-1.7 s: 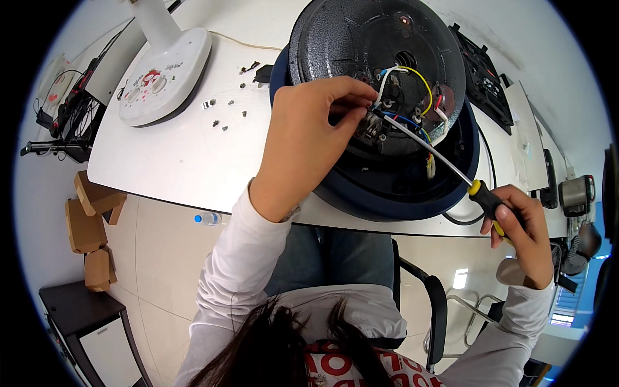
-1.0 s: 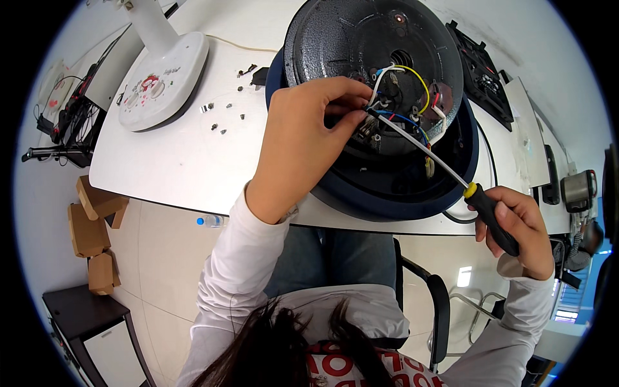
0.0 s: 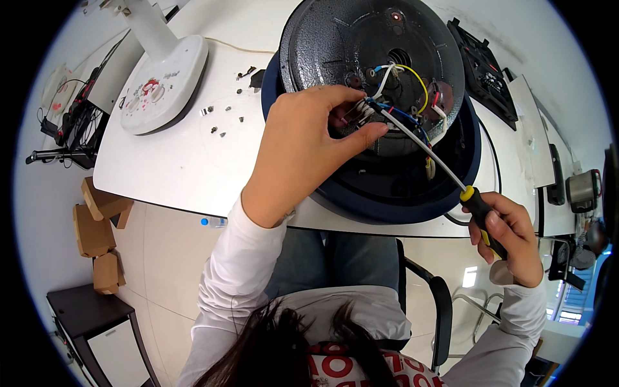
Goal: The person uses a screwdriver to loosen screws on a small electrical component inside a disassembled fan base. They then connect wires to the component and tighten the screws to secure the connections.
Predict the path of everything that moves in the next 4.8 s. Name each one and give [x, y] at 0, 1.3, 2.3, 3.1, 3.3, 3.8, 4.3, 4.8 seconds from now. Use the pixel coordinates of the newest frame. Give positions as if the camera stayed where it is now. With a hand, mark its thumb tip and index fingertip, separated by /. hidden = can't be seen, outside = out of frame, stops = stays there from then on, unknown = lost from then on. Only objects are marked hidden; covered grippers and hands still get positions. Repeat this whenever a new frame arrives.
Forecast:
black and yellow screwdriver: [457, 182] [455, 189] [470, 209] [490, 175] [490, 174] [509, 178] stops
small black and metal thermostat switch: [360, 114] [358, 122] [359, 118] [367, 117] [367, 113] [366, 106] [365, 106] [358, 94]
blue wire with ring terminal: [404, 114] [404, 114] [404, 114] [404, 114] [404, 114] [404, 114] [389, 109] hidden
left hand: [375, 131]/[358, 96] [372, 137]/[361, 97] [373, 135]/[359, 97] [374, 132]/[363, 101] [376, 127]/[365, 98] [370, 113]/[361, 87] [362, 114]/[361, 83] [353, 101]/[347, 57]
right hand: [489, 211]/[466, 208] [484, 236]/[463, 212] [503, 239]/[486, 225] [492, 202]/[499, 190] [493, 200]/[501, 186] [419, 119]/[416, 94] [401, 100]/[400, 98] [387, 103]/[392, 86]

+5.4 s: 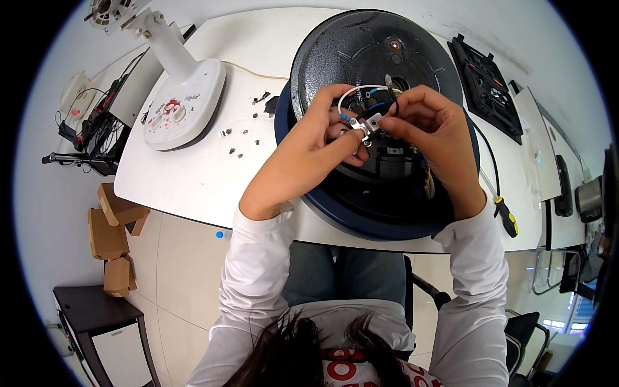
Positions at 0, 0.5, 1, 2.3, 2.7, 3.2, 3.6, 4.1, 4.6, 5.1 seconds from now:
small black and metal thermostat switch: [363, 128] [354, 134] [352, 131] [351, 133] [351, 133] [352, 134] [360, 138] stops
blue wire with ring terminal: hidden hidden hidden [372, 145] [374, 145] [377, 144] [381, 141] [386, 146] [385, 152] [384, 152]
left hand: [362, 140]/[357, 90] [364, 151]/[355, 93] [358, 145]/[353, 87] [357, 146]/[354, 88] [353, 148]/[351, 88] [356, 154]/[354, 87] [363, 163]/[374, 106] [370, 151]/[373, 123] [371, 159]/[367, 126] [371, 159]/[369, 123]
right hand: [384, 125]/[394, 113] [383, 128]/[392, 113] [395, 134]/[395, 117] [378, 150]/[385, 142] [382, 149]/[389, 143] [387, 151]/[388, 141] [392, 149]/[394, 141] [396, 150]/[399, 143] stops

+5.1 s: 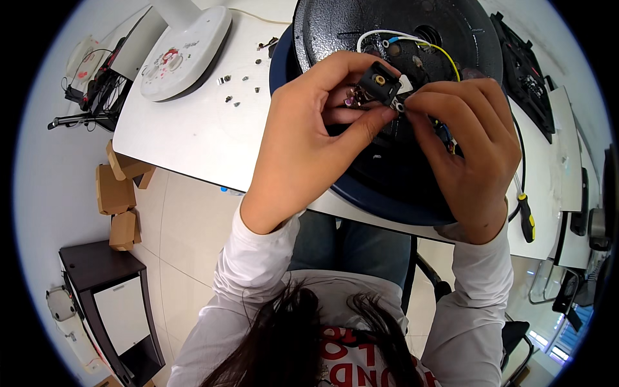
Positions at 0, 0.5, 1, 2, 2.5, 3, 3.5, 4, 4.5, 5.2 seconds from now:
small black and metal thermostat switch: [380, 85] [383, 87] [384, 85] [384, 81] [398, 92] [409, 93] [399, 80] [410, 102] [419, 104] [419, 104]
blue wire with ring terminal: [404, 107] [404, 108] [404, 106] [406, 98] [415, 105] [425, 112] [435, 120] [431, 115] [434, 117] [459, 143]
left hand: [386, 115]/[388, 71] [390, 118]/[392, 70] [389, 116]/[389, 70] [391, 110]/[390, 69] [405, 108]/[398, 70] [418, 124]/[419, 83] [402, 69]/[391, 40] [418, 119]/[423, 64] [430, 124]/[434, 64] [426, 120]/[439, 69]
right hand: [420, 112]/[424, 103] [417, 109]/[421, 103] [414, 108]/[417, 98] [415, 106]/[420, 95] [430, 107]/[432, 97] [444, 112]/[445, 103] [435, 125]/[452, 122] [447, 132]/[448, 121] [451, 138]/[452, 127] [455, 147]/[464, 135]

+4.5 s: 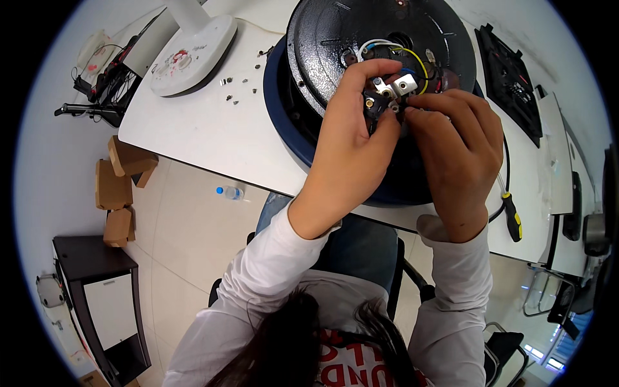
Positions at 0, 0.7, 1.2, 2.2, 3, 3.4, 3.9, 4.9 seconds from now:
small black and metal thermostat switch: [386, 96] [386, 96] [382, 85] [386, 88] [391, 89] [400, 87] [409, 100] [404, 115]
blue wire with ring terminal: [401, 108] [424, 128] [411, 106] [394, 108] [397, 109] hidden hidden [409, 145]
left hand: [396, 113]/[398, 62] [393, 110]/[403, 65] [390, 100]/[396, 55] [386, 103]/[405, 62] [399, 118]/[401, 73] [387, 110]/[399, 72] [336, 86]/[325, 37] [241, 113]/[233, 100]
right hand: [418, 127]/[417, 115] [420, 133]/[428, 121] [406, 116]/[412, 105] [394, 120]/[385, 100] [400, 112]/[386, 101] [408, 114]/[396, 100] [409, 124]/[398, 110] [410, 132]/[403, 116]

